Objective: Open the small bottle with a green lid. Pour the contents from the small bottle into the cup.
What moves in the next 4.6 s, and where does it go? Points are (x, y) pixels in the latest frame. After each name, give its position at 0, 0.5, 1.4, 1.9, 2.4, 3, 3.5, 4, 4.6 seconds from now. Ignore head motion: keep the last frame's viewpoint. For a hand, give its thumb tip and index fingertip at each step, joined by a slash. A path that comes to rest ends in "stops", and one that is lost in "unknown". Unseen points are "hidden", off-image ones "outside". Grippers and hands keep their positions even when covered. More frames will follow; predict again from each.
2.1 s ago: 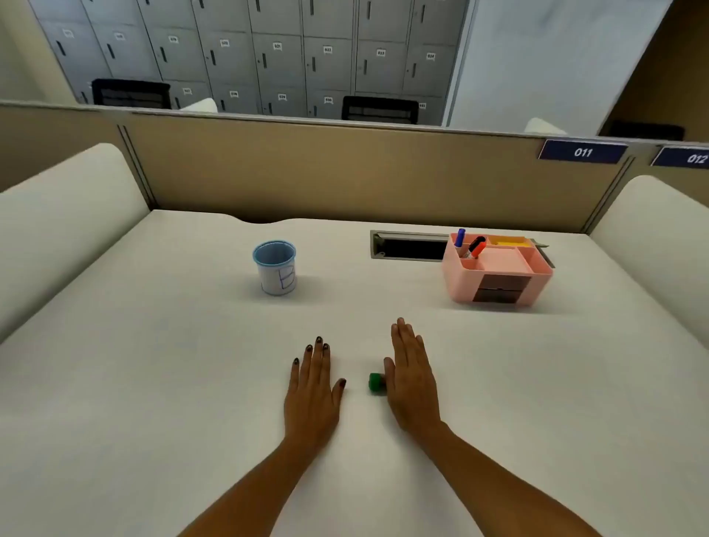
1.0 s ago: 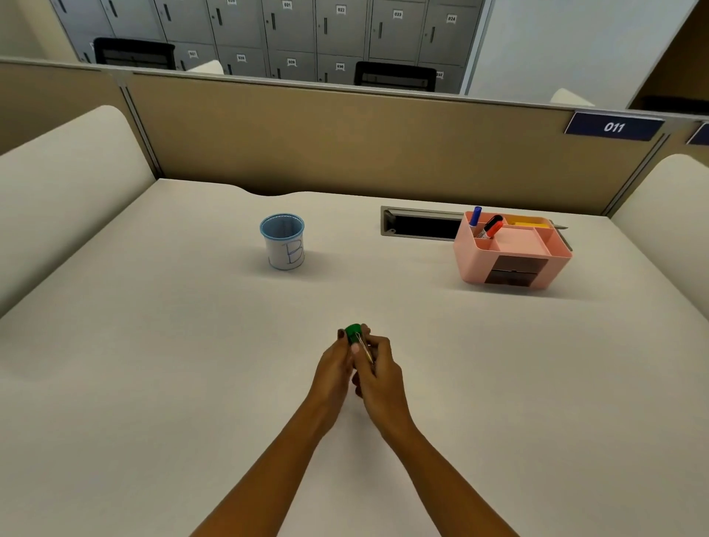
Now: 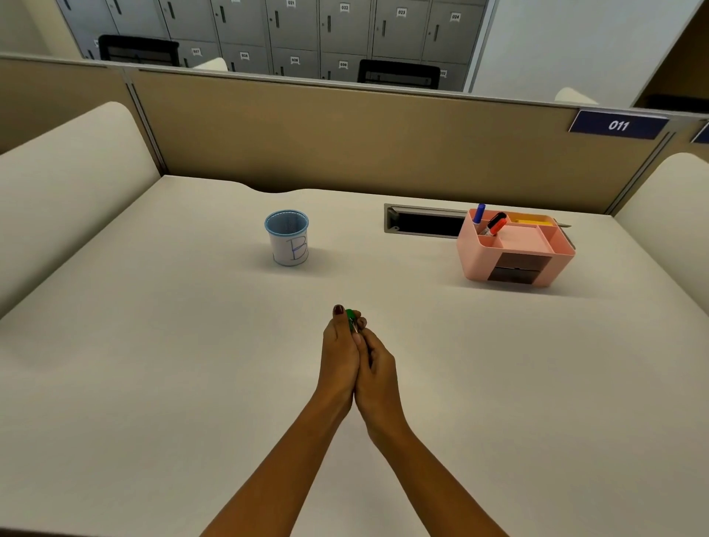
small clear bottle: (356, 329) (350, 318) (361, 314) (385, 311) (385, 307) (348, 257) (320, 212) (303, 207) (301, 209)
green bottle lid: (350, 316) (345, 302) (339, 277) (349, 354) (361, 377) (364, 389) hidden hidden hidden
left hand: (340, 307)/(365, 313) (333, 298)/(359, 301) (325, 273)/(355, 269) (357, 359)/(351, 341) (369, 372)/(352, 345) (292, 284)/(272, 273) (301, 253)/(266, 239) (299, 249)/(272, 236) (300, 249)/(274, 237)
right hand: (356, 337)/(348, 324) (352, 332)/(346, 313) (354, 321)/(354, 300) (383, 320)/(385, 306) (391, 318)/(386, 311) (354, 264)/(358, 268) (328, 212)/(338, 214) (305, 205)/(330, 195) (300, 207)/(321, 196)

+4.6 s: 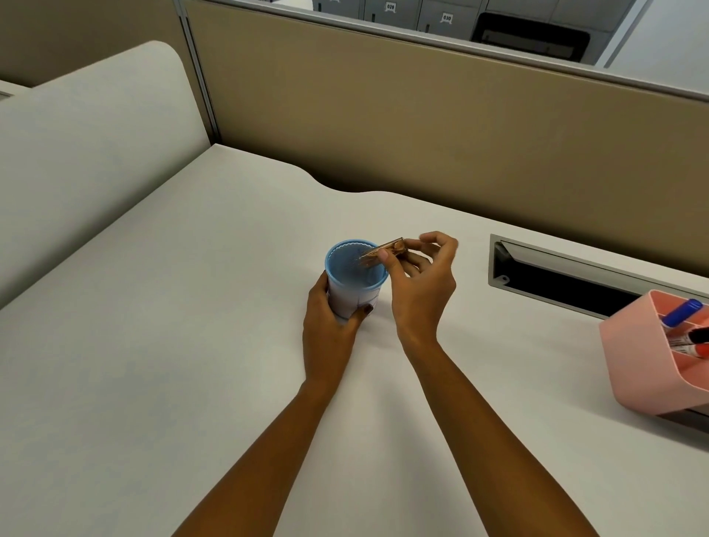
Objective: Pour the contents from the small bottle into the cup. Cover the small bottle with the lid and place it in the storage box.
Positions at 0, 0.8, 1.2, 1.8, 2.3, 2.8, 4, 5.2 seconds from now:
small clear bottle: (382, 251) (382, 253) (383, 253) (386, 254) (384, 252) (382, 254) (456, 311) outside
green bottle lid: outside outside outside outside outside outside outside (427, 518)
left hand: (368, 303)/(333, 274) (368, 303)/(333, 273) (367, 302)/(332, 275) (369, 303)/(333, 274) (369, 303)/(333, 274) (369, 302)/(334, 273) (377, 368)/(345, 335) outside/(435, 517)
right hand: (382, 249)/(418, 237) (387, 248)/(415, 242) (387, 249)/(415, 242) (385, 250)/(422, 236) (377, 255)/(403, 237) (375, 260)/(396, 243) (468, 322)/(492, 323) outside

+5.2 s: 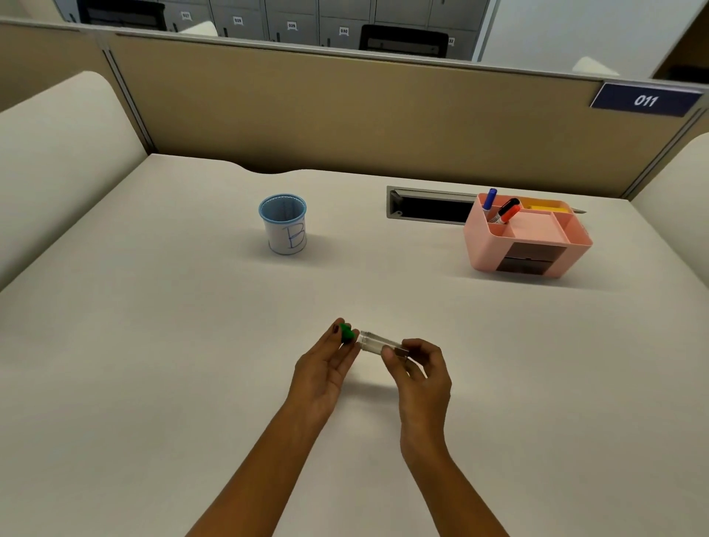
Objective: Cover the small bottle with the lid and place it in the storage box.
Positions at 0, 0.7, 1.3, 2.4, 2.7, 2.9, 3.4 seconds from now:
small clear bottle: (380, 344) (383, 345) (382, 359) (441, 312) (490, 271) (518, 244) (555, 218)
green bottle lid: (347, 333) (360, 329) (373, 337) (432, 293) (485, 255) (515, 229) (551, 201)
left hand: (340, 332)/(348, 324) (353, 332)/(362, 321) (369, 331)/(379, 334) (389, 300)/(381, 285) (408, 285)/(387, 264) (415, 287)/(396, 261) (416, 296)/(398, 268)
right hand: (383, 351)/(404, 342) (376, 348)/(397, 343) (360, 359)/(366, 324) (450, 311)/(442, 309) (493, 278)/(492, 274) (518, 250)/(524, 248) (556, 218)/(571, 216)

